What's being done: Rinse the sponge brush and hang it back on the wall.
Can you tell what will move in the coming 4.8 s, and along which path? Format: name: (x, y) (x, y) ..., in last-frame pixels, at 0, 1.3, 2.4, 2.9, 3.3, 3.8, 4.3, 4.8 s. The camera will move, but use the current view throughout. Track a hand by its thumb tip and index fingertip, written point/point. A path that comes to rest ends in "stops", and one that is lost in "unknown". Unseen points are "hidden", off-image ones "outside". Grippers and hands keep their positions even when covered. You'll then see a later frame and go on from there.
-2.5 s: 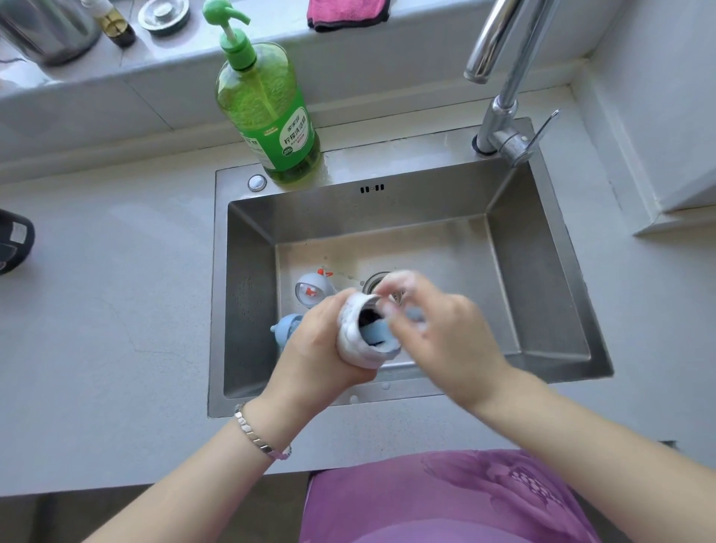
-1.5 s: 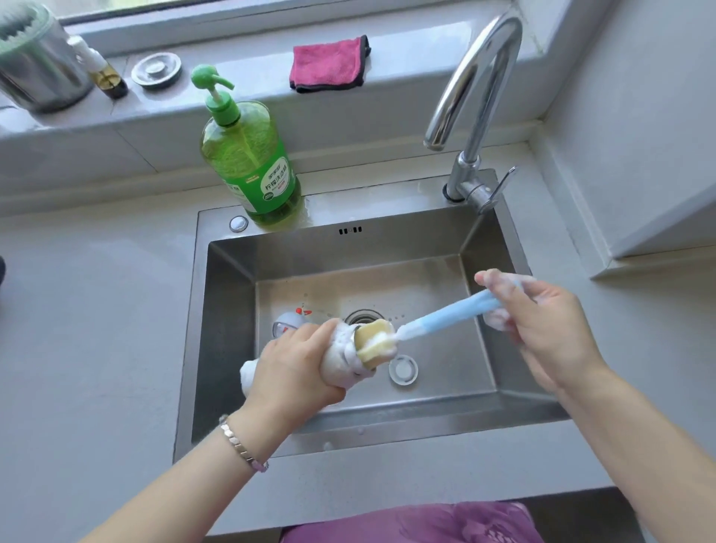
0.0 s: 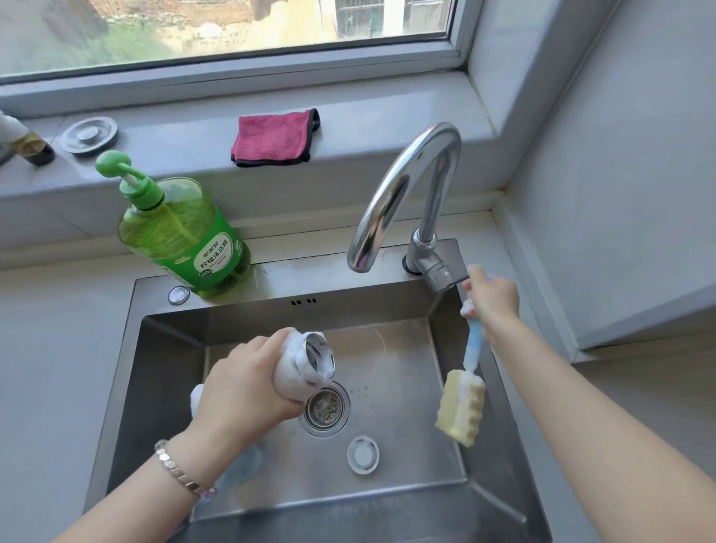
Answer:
white thermal cup: (280, 375) (184, 478) (194, 477) stops
yellow sponge brush with blue handle: (471, 360) (339, 395) (357, 412) (355, 417) (351, 423) (351, 431) (351, 427) (348, 414)
left hand: (298, 399)/(301, 344) (214, 501)/(213, 448) (220, 496)/(225, 435) (218, 496)/(225, 427) (220, 493)/(223, 425) (220, 494)/(224, 422) (221, 492)/(224, 426) (217, 493)/(217, 433)
right hand: (472, 274)/(464, 290) (353, 426)/(338, 410) (318, 383)/(320, 375) (308, 346)/(302, 356) (320, 329)/(304, 364) (320, 338)/(321, 370) (307, 358)/(306, 345) (324, 315)/(297, 358)

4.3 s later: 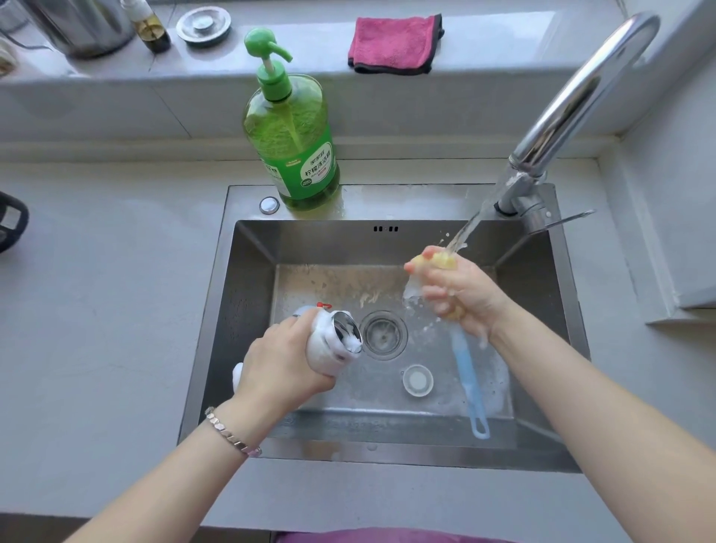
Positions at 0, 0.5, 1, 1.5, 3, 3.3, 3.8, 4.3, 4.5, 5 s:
white thermal cup: (308, 353) (305, 353) (304, 353) (300, 350) (295, 354) (293, 355) (308, 367) (394, 249) outside hidden
yellow sponge brush with blue handle: (456, 334) (451, 324) (454, 326) (439, 284) (509, 242) (482, 325) (513, 360) (689, 249) outside hidden
left hand: (331, 370)/(332, 317) (327, 370)/(325, 322) (325, 370)/(324, 324) (322, 369)/(320, 322) (318, 374)/(316, 329) (318, 376)/(314, 332) (335, 390)/(337, 344) (479, 270)/(457, 169) outside unknown
right hand: (417, 267)/(419, 255) (435, 230)/(408, 266) (414, 236)/(411, 260) (425, 242)/(429, 221) (510, 234)/(513, 220) (465, 314)/(461, 296) (504, 358)/(488, 352) (678, 208)/(650, 246) outside unknown

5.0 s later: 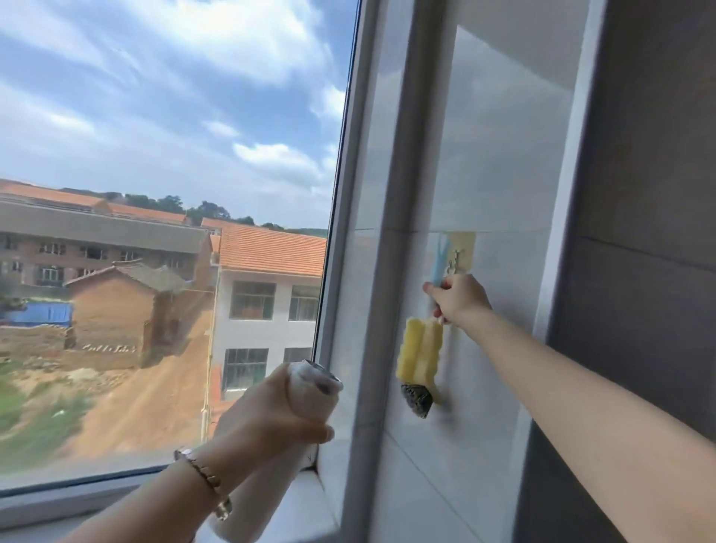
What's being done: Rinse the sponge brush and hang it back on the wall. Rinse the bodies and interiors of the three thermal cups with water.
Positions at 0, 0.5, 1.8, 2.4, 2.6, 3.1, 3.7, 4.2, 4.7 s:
white thermal cup: (280, 448) (263, 464) outside outside outside outside outside outside outside
yellow sponge brush with blue handle: (431, 310) (435, 336) hidden hidden hidden hidden hidden hidden hidden
left hand: (334, 436)/(332, 382) (317, 449)/(308, 406) outside outside outside outside outside outside outside
right hand: (425, 282)/(429, 298) (428, 319)/(436, 328) outside outside outside outside outside outside outside

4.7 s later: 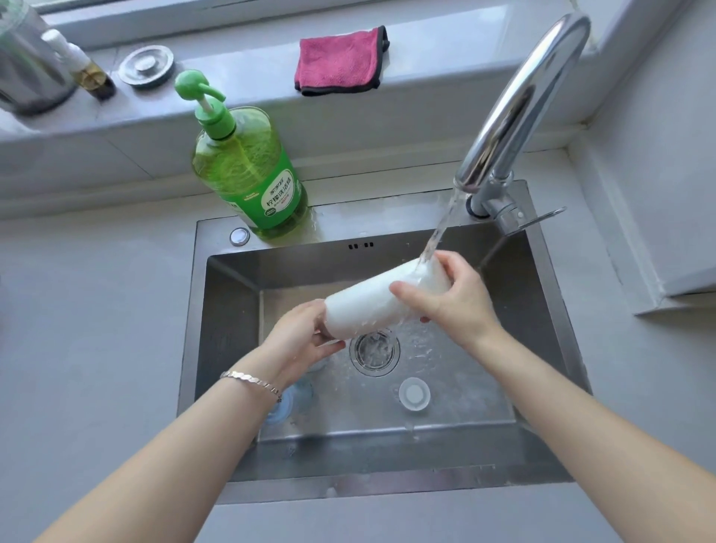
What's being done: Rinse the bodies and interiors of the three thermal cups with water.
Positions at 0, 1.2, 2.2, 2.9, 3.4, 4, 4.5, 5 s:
white thermal cup: (383, 298) (403, 330) (511, 405) (408, 341) (404, 342) (410, 326) (448, 400) (565, 415)
left hand: (330, 310)/(342, 304) (330, 359)/(315, 323) (330, 376)/(335, 369) (351, 358)/(350, 342) (338, 357)/(343, 344) (319, 363)/(327, 350) (322, 375)/(330, 363) (338, 378)/(344, 371)
right hand: (387, 284)/(415, 258) (379, 348)/(396, 299) (460, 388)/(483, 390) (396, 369)/(403, 317) (385, 356)/(401, 319) (388, 329)/(408, 292) (423, 380)/(425, 354) (490, 404)/(510, 383)

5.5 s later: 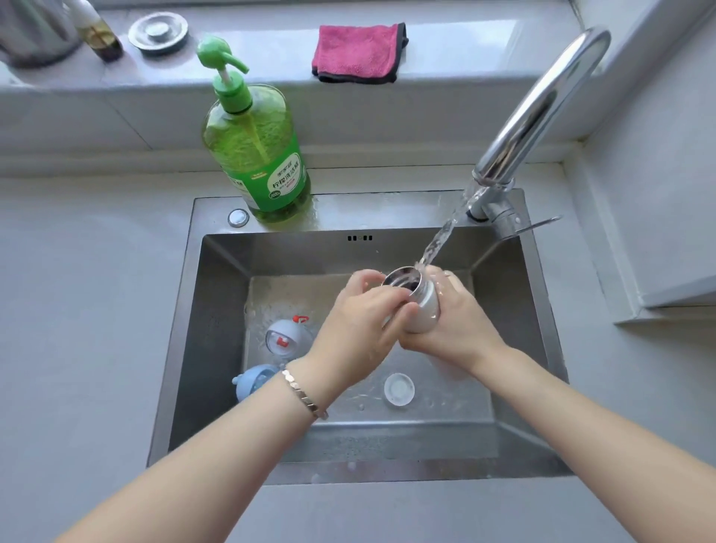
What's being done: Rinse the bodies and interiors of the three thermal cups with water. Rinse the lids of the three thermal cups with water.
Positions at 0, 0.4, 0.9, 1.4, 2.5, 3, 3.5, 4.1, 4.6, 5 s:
white thermal cup: (425, 313) (433, 309) (412, 302) (361, 369) (91, 313) (105, 307) stops
white round cup lid: (398, 389) (398, 389) (398, 389) (398, 389) (398, 389) (398, 389) (399, 389) (390, 321) (381, 317) (396, 296)
left hand: (412, 299)/(405, 306) (429, 276)/(409, 303) (363, 341)/(365, 296) (394, 363)/(381, 358) (130, 317)/(72, 313) (159, 373)/(149, 357) (306, 364)/(314, 361) (384, 324)/(368, 300) (366, 289)/(385, 313) (381, 315)/(380, 282)
right hand: (395, 332)/(401, 278) (397, 328)/(403, 276) (384, 322)/(407, 269) (389, 317)/(399, 314) (291, 374)/(278, 373) (323, 385)/(312, 384) (385, 408)/(399, 368) (361, 342)/(383, 300) (353, 336)/(361, 304) (409, 265)/(375, 291)

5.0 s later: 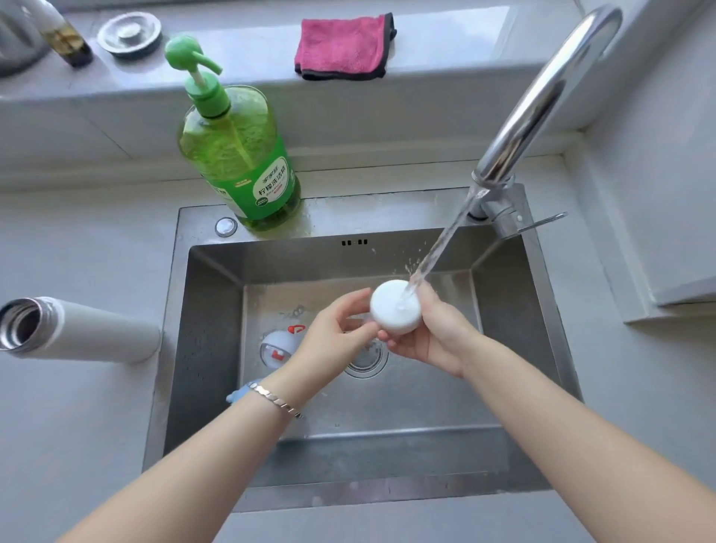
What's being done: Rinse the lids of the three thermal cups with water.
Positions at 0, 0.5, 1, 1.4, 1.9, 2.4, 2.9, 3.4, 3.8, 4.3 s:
white round cup lid: (395, 306) (401, 303) (405, 304) (372, 327) (133, 432) (111, 414) stops
blue domed cup lid: (241, 394) (241, 394) (241, 394) (241, 394) (241, 394) (241, 394) (235, 406) (369, 341) (395, 304) (396, 278)
left hand: (379, 327)/(376, 291) (418, 336)/(403, 286) (416, 339)/(405, 285) (389, 352)/(371, 313) (148, 457)/(117, 394) (120, 435)/(79, 397) (156, 452)/(143, 435) (389, 389)/(373, 291) (433, 335)/(391, 281) (431, 306)/(395, 244)
right hand: (407, 273)/(371, 302) (402, 292)/(390, 276) (392, 326)/(409, 274) (416, 332)/(414, 317) (312, 404)/(311, 398) (238, 437)/(252, 378) (230, 425)/(231, 378) (348, 338)/(361, 320) (422, 276)/(410, 298) (546, 214)/(518, 233)

